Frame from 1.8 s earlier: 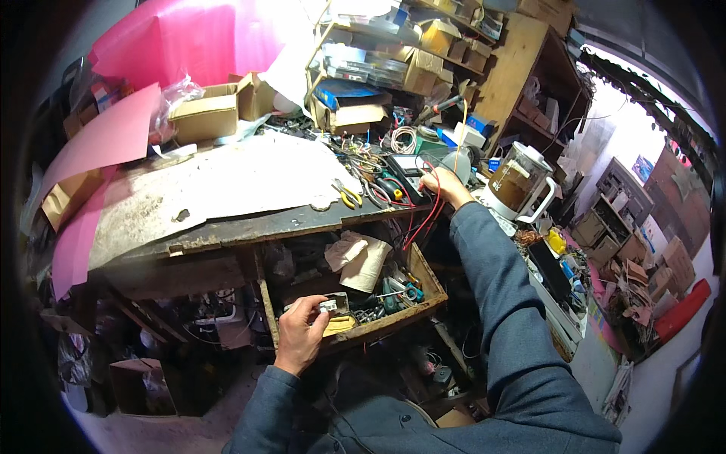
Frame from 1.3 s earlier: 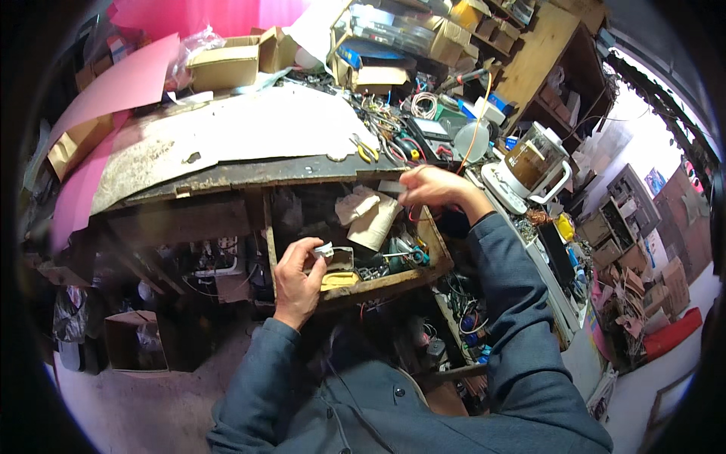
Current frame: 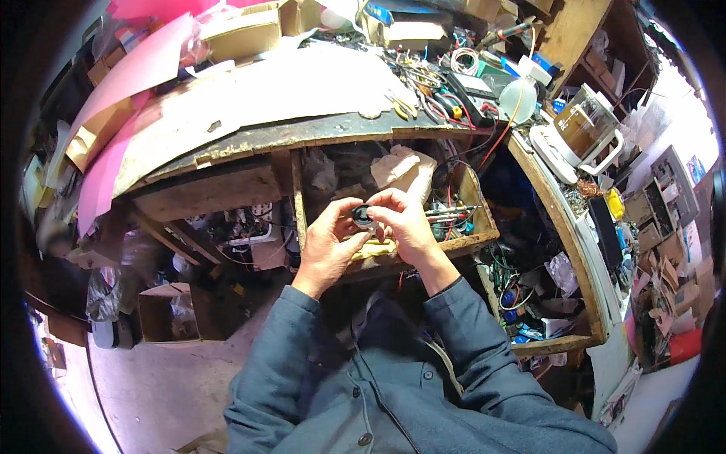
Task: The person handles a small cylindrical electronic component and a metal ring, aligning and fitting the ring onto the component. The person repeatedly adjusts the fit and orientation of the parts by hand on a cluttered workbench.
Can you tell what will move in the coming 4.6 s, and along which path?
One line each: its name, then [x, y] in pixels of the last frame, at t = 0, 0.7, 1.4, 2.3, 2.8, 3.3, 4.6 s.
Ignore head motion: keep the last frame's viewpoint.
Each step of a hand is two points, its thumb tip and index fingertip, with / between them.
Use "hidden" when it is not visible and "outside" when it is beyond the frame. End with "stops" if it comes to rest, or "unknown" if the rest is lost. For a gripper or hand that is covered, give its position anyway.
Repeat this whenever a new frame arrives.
left hand: [369, 237]/[361, 204] [347, 212]/[352, 205] [355, 224]/[353, 203] stops

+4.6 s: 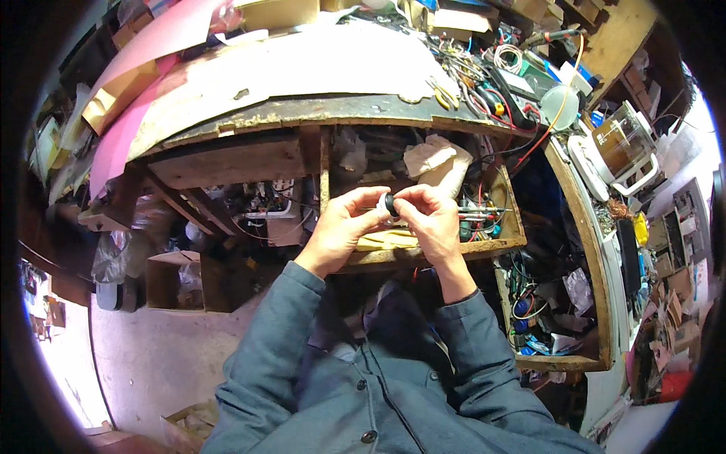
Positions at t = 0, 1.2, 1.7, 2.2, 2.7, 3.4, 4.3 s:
black ring cap: [391, 204] [394, 206] [402, 201] [404, 190] [424, 99] [410, 97] [410, 98]
right hand: [397, 203]/[396, 200] [396, 203]/[398, 200] [408, 193]/[402, 191] [411, 189]/[402, 184] [427, 94]/[426, 92] [409, 89]/[411, 85] [413, 95]/[413, 91]

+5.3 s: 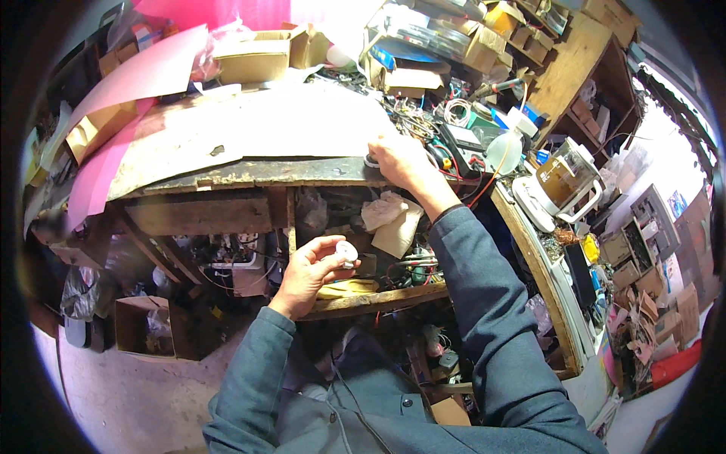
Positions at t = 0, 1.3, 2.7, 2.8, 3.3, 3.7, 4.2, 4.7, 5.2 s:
black ring cap: [371, 161] [358, 260] [354, 265] stops
right hand: [376, 153]/[376, 153] [355, 271]/[357, 233] [360, 268]/[362, 260] [359, 269]/[361, 259] [358, 269]/[357, 257] [356, 269]/[356, 257] [367, 249]/[361, 239] [359, 264]/[356, 258] [360, 266]/[357, 257]

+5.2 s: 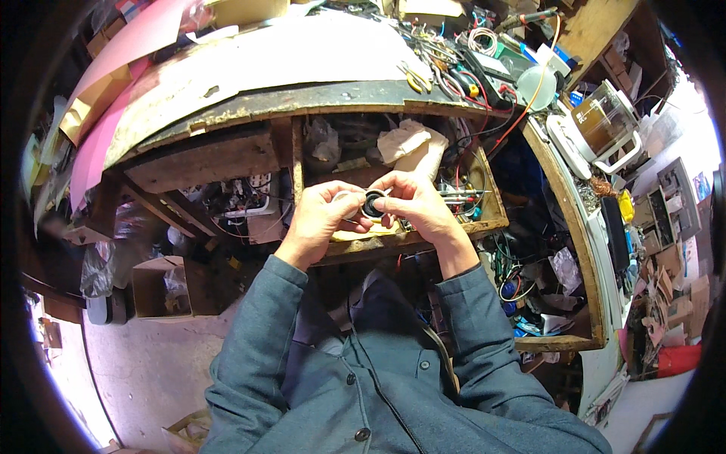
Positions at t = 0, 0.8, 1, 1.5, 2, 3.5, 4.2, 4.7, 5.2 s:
black ring cap: [373, 204] [386, 87] stops
left hand: [360, 196]/[364, 196] [355, 198]/[350, 171] [360, 197]/[354, 172] [366, 199]/[363, 175] [366, 202]/[365, 179] [365, 201]/[360, 173] stops
right hand: [376, 203]/[372, 193] [387, 85]/[392, 76] [383, 83]/[391, 72] [357, 192]/[354, 185] [357, 192]/[361, 188] [393, 77]/[396, 75] [392, 80]/[394, 78] [401, 72]/[395, 67] [408, 74]/[418, 76]

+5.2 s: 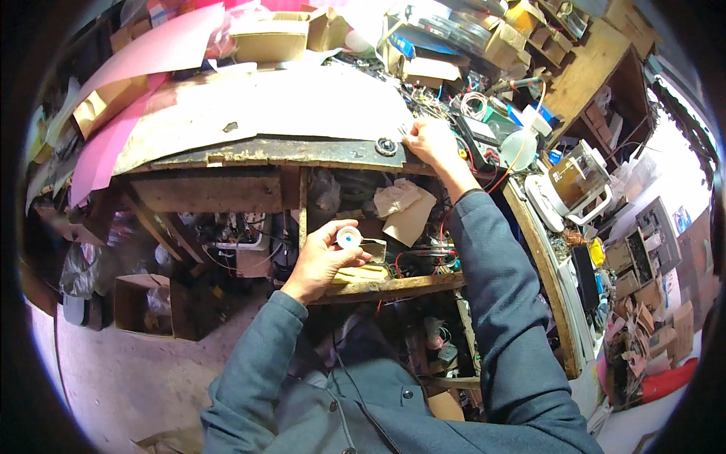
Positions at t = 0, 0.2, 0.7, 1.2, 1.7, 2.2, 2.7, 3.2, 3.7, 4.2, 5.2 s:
metal tweezers: hidden hidden [416, 130] [412, 134] [412, 134] [402, 223] [384, 241] [374, 244] [372, 246] [372, 243] [395, 233]
right hand: [406, 136]/[414, 138] [400, 133]/[409, 137] [406, 135]/[406, 131] [402, 141]/[401, 136] [404, 139]/[403, 134] [396, 224]/[396, 219] [374, 246]/[377, 237] [370, 246]/[372, 240] [371, 247]/[372, 241] [375, 248]/[376, 240] [398, 227]/[385, 232]

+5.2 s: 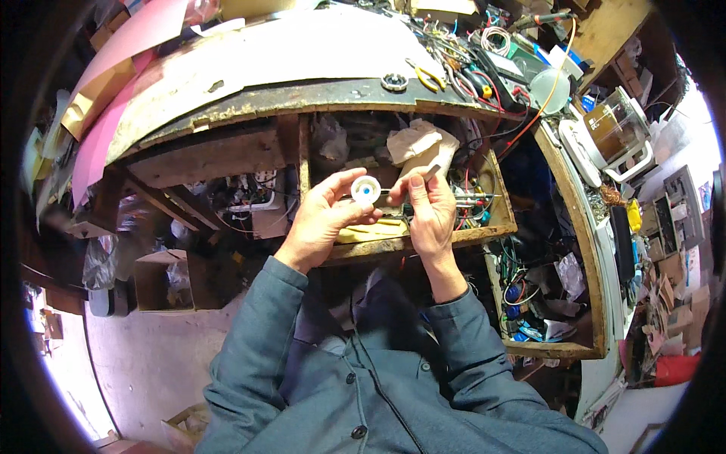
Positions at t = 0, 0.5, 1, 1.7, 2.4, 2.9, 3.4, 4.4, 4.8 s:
metal tweezers: [411, 182] [399, 178] [396, 183] [392, 182] [397, 181] [399, 180] [397, 181] [396, 183] [401, 180]
right hand: [413, 175]/[399, 182] [382, 191]/[379, 181] [382, 196]/[379, 173] [384, 193]/[378, 177] [383, 193]/[379, 179] [387, 191]/[383, 176] [387, 192]/[380, 178] [382, 198]/[382, 192] [382, 192]/[383, 186]

